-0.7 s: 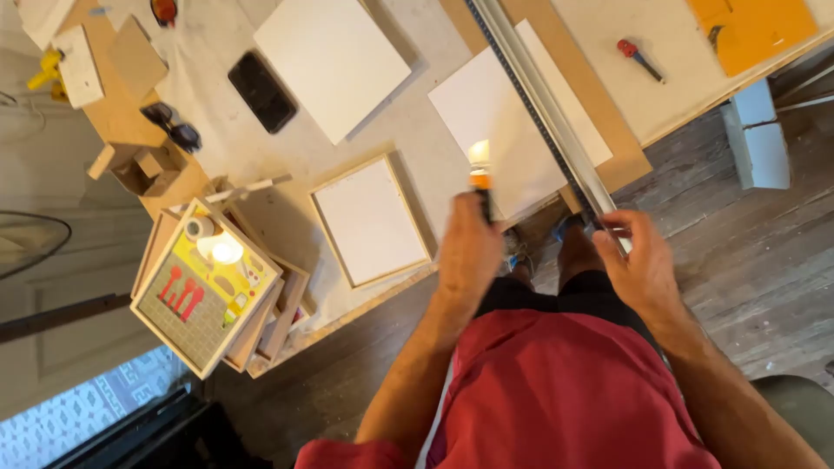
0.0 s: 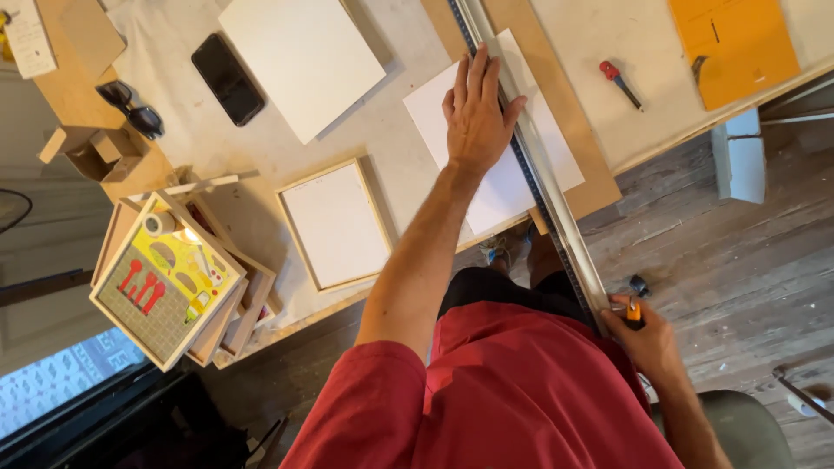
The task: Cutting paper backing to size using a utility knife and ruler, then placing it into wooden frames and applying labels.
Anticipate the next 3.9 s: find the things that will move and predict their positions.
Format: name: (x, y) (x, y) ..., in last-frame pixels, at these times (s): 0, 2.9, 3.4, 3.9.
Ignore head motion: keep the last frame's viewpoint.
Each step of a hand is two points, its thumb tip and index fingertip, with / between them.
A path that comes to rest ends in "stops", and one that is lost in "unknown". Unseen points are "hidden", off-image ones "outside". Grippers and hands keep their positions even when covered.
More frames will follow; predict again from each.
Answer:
long metal ruler: (524, 146) (508, 133) (516, 144) (514, 169)
orange and black utility knife: (632, 313) hidden hidden (625, 339)
white backing sheet: (495, 137) (493, 120) (494, 116) (498, 126)
left hand: (523, 97)/(496, 61) (521, 92)/(500, 56) (527, 101)/(535, 94) (545, 106)/(501, 58)

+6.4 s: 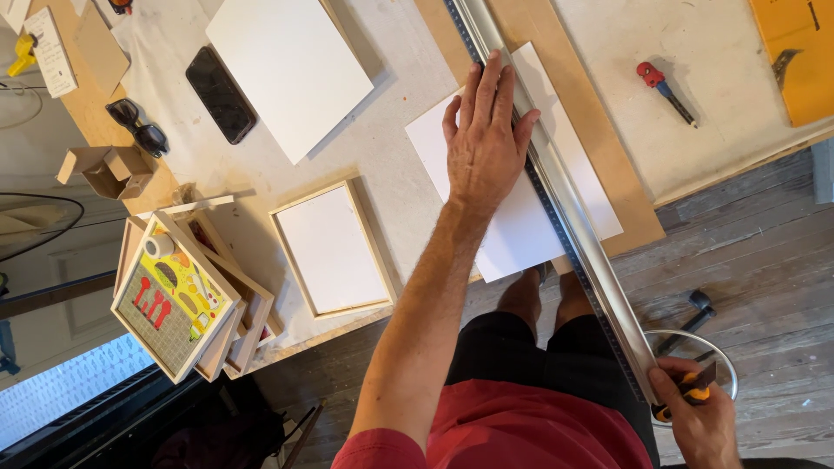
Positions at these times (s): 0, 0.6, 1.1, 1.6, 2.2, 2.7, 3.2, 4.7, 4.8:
left hand: (538, 112)/(509, 72) (547, 137)/(510, 71) (544, 175)/(511, 80) (544, 175)/(510, 79) (545, 176)/(511, 79) (544, 176)/(511, 80) (545, 175)/(511, 81) (551, 180)/(509, 83) (552, 180)/(509, 83)

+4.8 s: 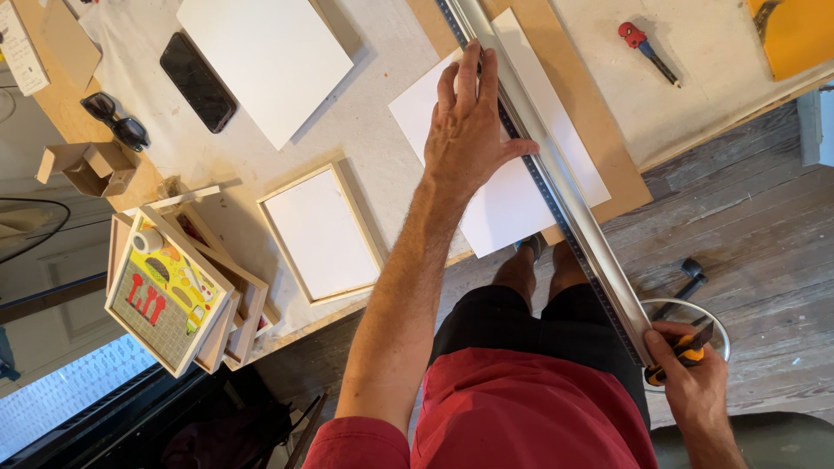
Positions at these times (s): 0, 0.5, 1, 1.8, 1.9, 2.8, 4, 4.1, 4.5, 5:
orange and black utility knife: (683, 353) (698, 367) (643, 269) (527, 65) (529, 68) (603, 226) (530, 55) stops
left hand: (537, 152)/(488, 54) (540, 151)/(490, 53) (535, 148)/(512, 101) (568, 193)/(505, 82) (570, 192)/(505, 82) (564, 189)/(504, 81) (569, 191)/(507, 82) stops
right hand: (650, 336)/(651, 330) (696, 334)/(682, 331) unknown

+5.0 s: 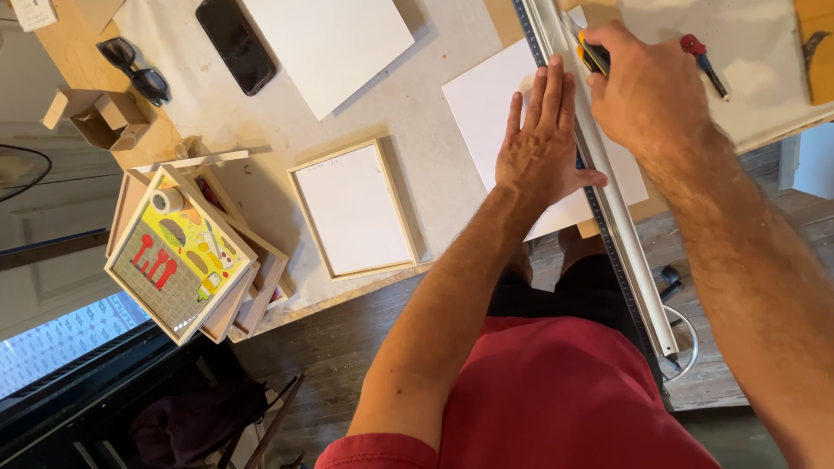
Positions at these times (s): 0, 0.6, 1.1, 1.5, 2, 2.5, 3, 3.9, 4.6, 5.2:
long metal ruler: (594, 169) (595, 166) (591, 168) (592, 161) (671, 100) outside outside outside outside hidden
orange and black utility knife: (593, 55) (649, 220) (682, 206) (728, 156) (794, 83) stops
white backing sheet: (537, 129) (537, 129) (537, 129) (537, 129) (537, 129) (532, 147) (513, 129) (565, 118) (340, 202) (363, 184)
narrow white paper strip: hidden hidden (610, 88) (666, 68) stops
left hand: (608, 187)/(568, 74) (609, 187)/(566, 76) (605, 187)/(563, 76) (577, 154)/(531, 81) (521, 257)/(530, 255) (521, 245)/(511, 259) (485, 228)/(473, 225) (480, 223)/(472, 219) (346, 288)/(319, 285) (345, 300)/(336, 292)
right hand: (593, 79)/(591, 34) (648, 250)/(645, 205) (696, 225)/(695, 178) unknown

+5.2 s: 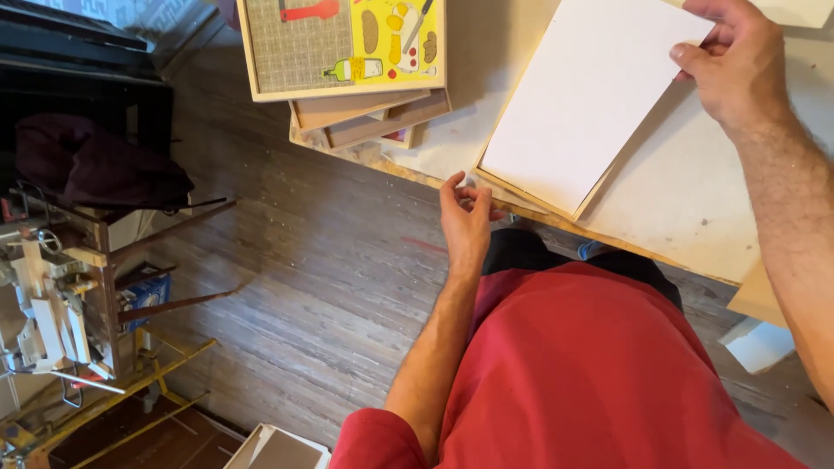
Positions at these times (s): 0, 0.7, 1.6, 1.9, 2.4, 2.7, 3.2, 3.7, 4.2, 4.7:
white backing sheet: (593, 98) (597, 111) (615, 113) stops
red-topped blue pen: hidden hidden hidden hidden hidden hidden (741, 195) (678, 174) stops
left hand: (486, 190)/(467, 173) (493, 163)/(478, 135) (507, 166)/(499, 127) (507, 163)/(493, 131) (471, 146)/(472, 139) (455, 162)/(458, 158) (552, 202)/(572, 185) (584, 208)/(611, 177) stops
right hand: (675, 52)/(688, 11) (692, 132)/(716, 95) (685, 172)/(708, 151) (730, 180)/(750, 160) unknown

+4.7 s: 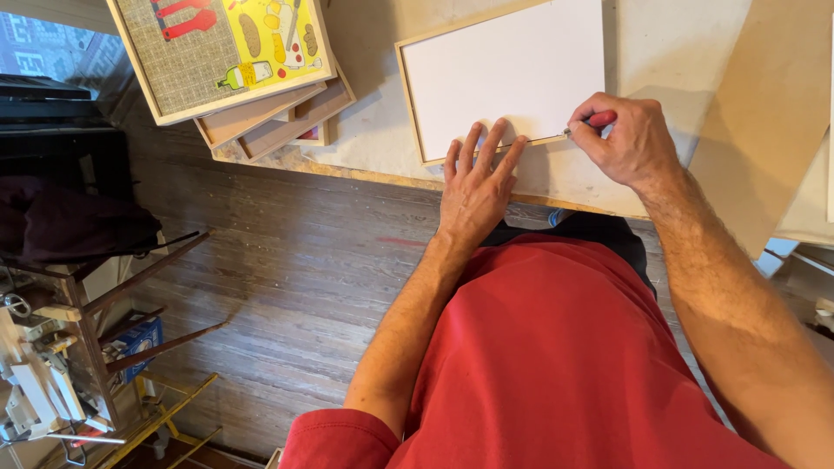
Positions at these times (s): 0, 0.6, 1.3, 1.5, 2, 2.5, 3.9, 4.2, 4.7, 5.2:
white backing sheet: (504, 78) (504, 78) (765, 93) (734, 95) (722, 122) (737, 119) (765, 133) (765, 133) hidden hidden
narrow white paper strip: (830, 176) (830, 176) (830, 176) (830, 176) outside outside outside outside hidden hidden
red-topped blue pen: (593, 122) (642, 86) outside outside outside outside hidden outside hidden hidden
left hand: (509, 177)/(523, 140) (508, 172)/(523, 139) (517, 192)/(516, 172) (578, 161)/(574, 138) (601, 142)/(577, 118) (610, 142)/(591, 116) (618, 150)/(609, 149) (724, 171)/(711, 169) outside outside
right hand: (578, 123)/(573, 122) (618, 85)/(621, 96) outside outside outside outside (766, 269)/(774, 272) (689, 300)/(675, 291) (736, 376)/(749, 366) outside

